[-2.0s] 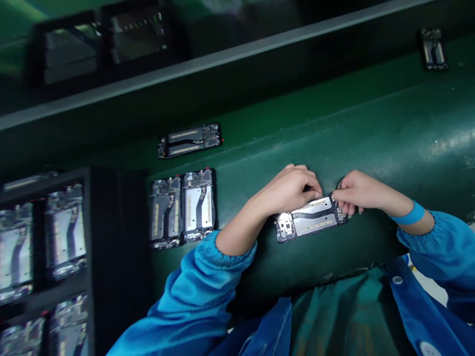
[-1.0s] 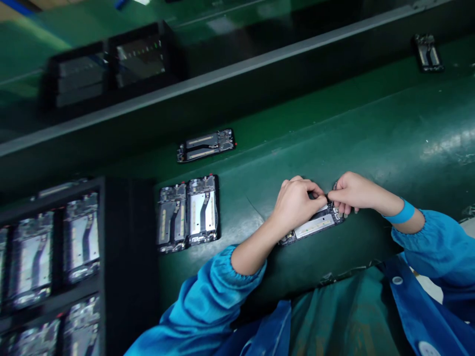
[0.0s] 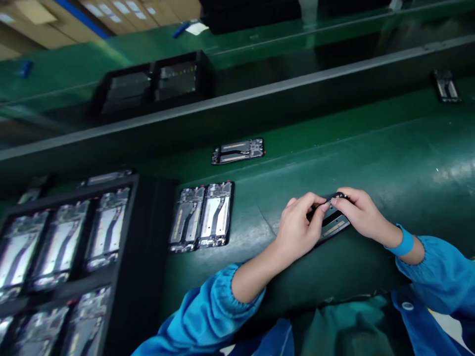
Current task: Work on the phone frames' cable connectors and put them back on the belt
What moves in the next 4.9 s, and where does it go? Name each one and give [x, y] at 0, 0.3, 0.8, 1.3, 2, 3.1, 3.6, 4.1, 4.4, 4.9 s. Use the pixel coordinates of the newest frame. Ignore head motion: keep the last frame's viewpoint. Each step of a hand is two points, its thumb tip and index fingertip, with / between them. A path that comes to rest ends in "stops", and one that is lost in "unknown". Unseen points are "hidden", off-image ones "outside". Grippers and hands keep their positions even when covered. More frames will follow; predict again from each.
phone frame with black ribbon cable: [324, 222] hidden [415, 145] [319, 90] stops
phone frame with black ribbon cable: [237, 151] [237, 151] [274, 158] [285, 173] [317, 218] [284, 218] [272, 215] [279, 218] [280, 218] [278, 215]
left hand: [249, 204]/[249, 206] [252, 198]/[252, 200] [161, 142]/[151, 139] unknown
right hand: [257, 199]/[269, 210] [259, 193]/[268, 203] [260, 131]/[257, 137] [256, 141]/[257, 138] [258, 193]/[264, 197] [265, 220]/[269, 233] [260, 219]/[271, 232] [261, 217]/[270, 228] [263, 216]/[270, 229] [266, 212]/[271, 223]

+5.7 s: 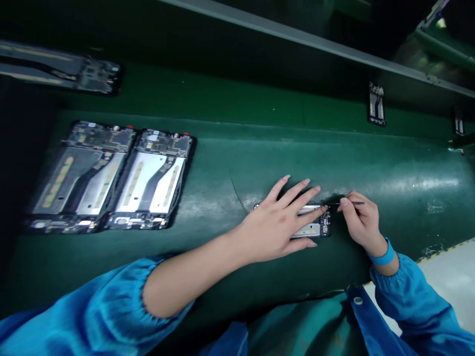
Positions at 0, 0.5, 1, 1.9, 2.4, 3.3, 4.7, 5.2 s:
phone frame with black ribbon cable: [294, 222] [294, 221] [294, 222] [299, 223] [299, 225] [304, 230] [317, 243] [321, 245]
thin black pick tool: [349, 204] [345, 209] [345, 208] [336, 195] [316, 198] [310, 204] [312, 213] [313, 214]
left hand: [239, 244]/[249, 211] [238, 243]/[249, 212] [239, 242]/[247, 211] [240, 236]/[243, 214] [204, 206]/[203, 211] [218, 202]/[220, 211] [236, 201]/[236, 207] [233, 205]/[236, 210]
right hand: [265, 203]/[264, 218] [260, 206]/[261, 218] [258, 204]/[259, 217] [249, 208]/[256, 221] [245, 210]/[252, 224] stops

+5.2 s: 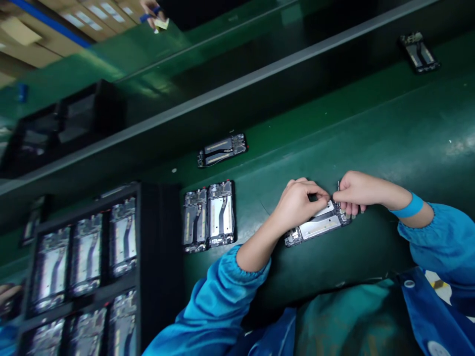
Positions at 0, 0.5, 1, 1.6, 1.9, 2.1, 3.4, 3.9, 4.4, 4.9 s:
phone frame with black ribbon cable: [318, 222] [333, 231] hidden hidden [393, 162] [382, 119] [313, 61] stops
phone frame with black ribbon cable: [222, 150] [222, 150] [222, 150] [222, 150] [222, 150] [262, 153] [323, 218] [319, 215] [315, 207] [316, 205]
thin black pick tool: [338, 185] [354, 167] hidden hidden hidden hidden hidden hidden hidden hidden
left hand: [248, 201]/[253, 204] [249, 204]/[246, 202] [243, 194]/[244, 193] [247, 198]/[249, 195] [200, 160]/[193, 148] [154, 141]/[145, 141] [254, 215]/[249, 189] [255, 207]/[252, 210] stops
right hand: [261, 202]/[267, 212] [265, 178]/[255, 185] [249, 188]/[253, 197] [251, 188]/[263, 199] [265, 151]/[271, 162] [262, 123]/[267, 129] [267, 211]/[278, 210] [271, 212]/[282, 218] [265, 207]/[279, 216] [267, 204]/[276, 213]

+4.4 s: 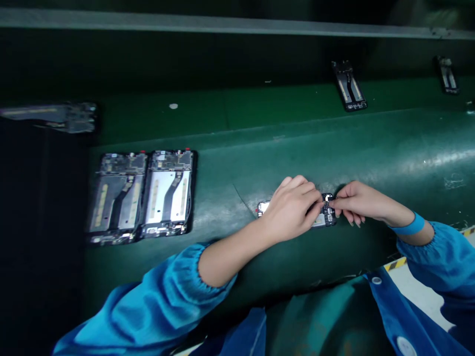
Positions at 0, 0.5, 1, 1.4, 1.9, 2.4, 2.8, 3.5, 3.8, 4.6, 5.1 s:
thin black pick tool: hidden hidden hidden hidden hidden [359, 197] [353, 188] [352, 185] [356, 189] [356, 185] [347, 180]
left hand: [246, 204]/[241, 208] [244, 202]/[241, 209] [246, 204]/[243, 211] [244, 199]/[242, 205] [248, 191]/[249, 187] [244, 232]/[251, 203] [244, 230]/[252, 202] [243, 230]/[250, 202] [243, 230]/[252, 201] [243, 227]/[250, 202] [244, 229]/[248, 205]
right hand: [250, 206]/[263, 217] [252, 203]/[262, 214] [254, 204]/[263, 214] [250, 202]/[261, 213] [254, 201]/[266, 214] [263, 202]/[268, 215] [262, 193]/[265, 206] [265, 188]/[266, 203] [262, 195]/[262, 204] [264, 189]/[265, 204] [251, 198]/[262, 210]

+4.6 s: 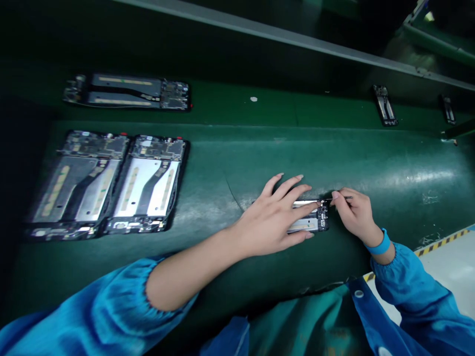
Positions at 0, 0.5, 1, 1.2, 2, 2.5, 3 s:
phone frame with black ribbon cable: [292, 216] [293, 218] [289, 217] [286, 215] [288, 218] [299, 228] [317, 242]
left hand: [235, 234]/[243, 208] [235, 236]/[240, 212] [197, 201]/[196, 206] [201, 204]/[199, 207] [204, 202]/[202, 210] [231, 197]/[232, 206] [235, 204]/[231, 200]
right hand: [259, 197]/[258, 211] [244, 205]/[254, 217] [245, 208]/[252, 221] [243, 209]/[251, 222] [245, 209]/[250, 221] [243, 208]/[248, 220] [244, 203]/[246, 215]

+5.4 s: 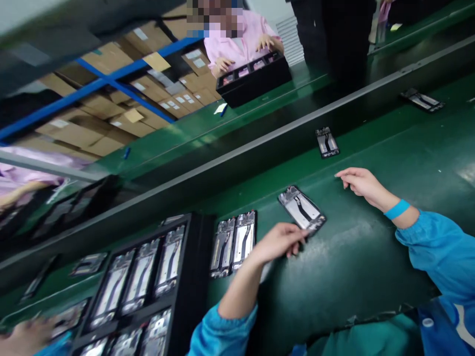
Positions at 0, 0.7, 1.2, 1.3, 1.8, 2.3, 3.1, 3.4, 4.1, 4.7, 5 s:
phone frame with black ribbon cable: hidden [328, 240] [319, 239] [317, 238] [309, 237] [307, 236] [313, 237] [312, 237] [311, 237] [306, 235] [307, 235]
right hand: [266, 181]/[261, 180] [277, 240]/[284, 234] [281, 240]/[290, 241] [281, 242]/[292, 249] [276, 239]/[287, 248] [277, 239]/[286, 249] [282, 237]/[287, 245] [276, 234]/[287, 244] [278, 234]/[292, 244] [278, 259]/[278, 261] [283, 228]/[292, 240]

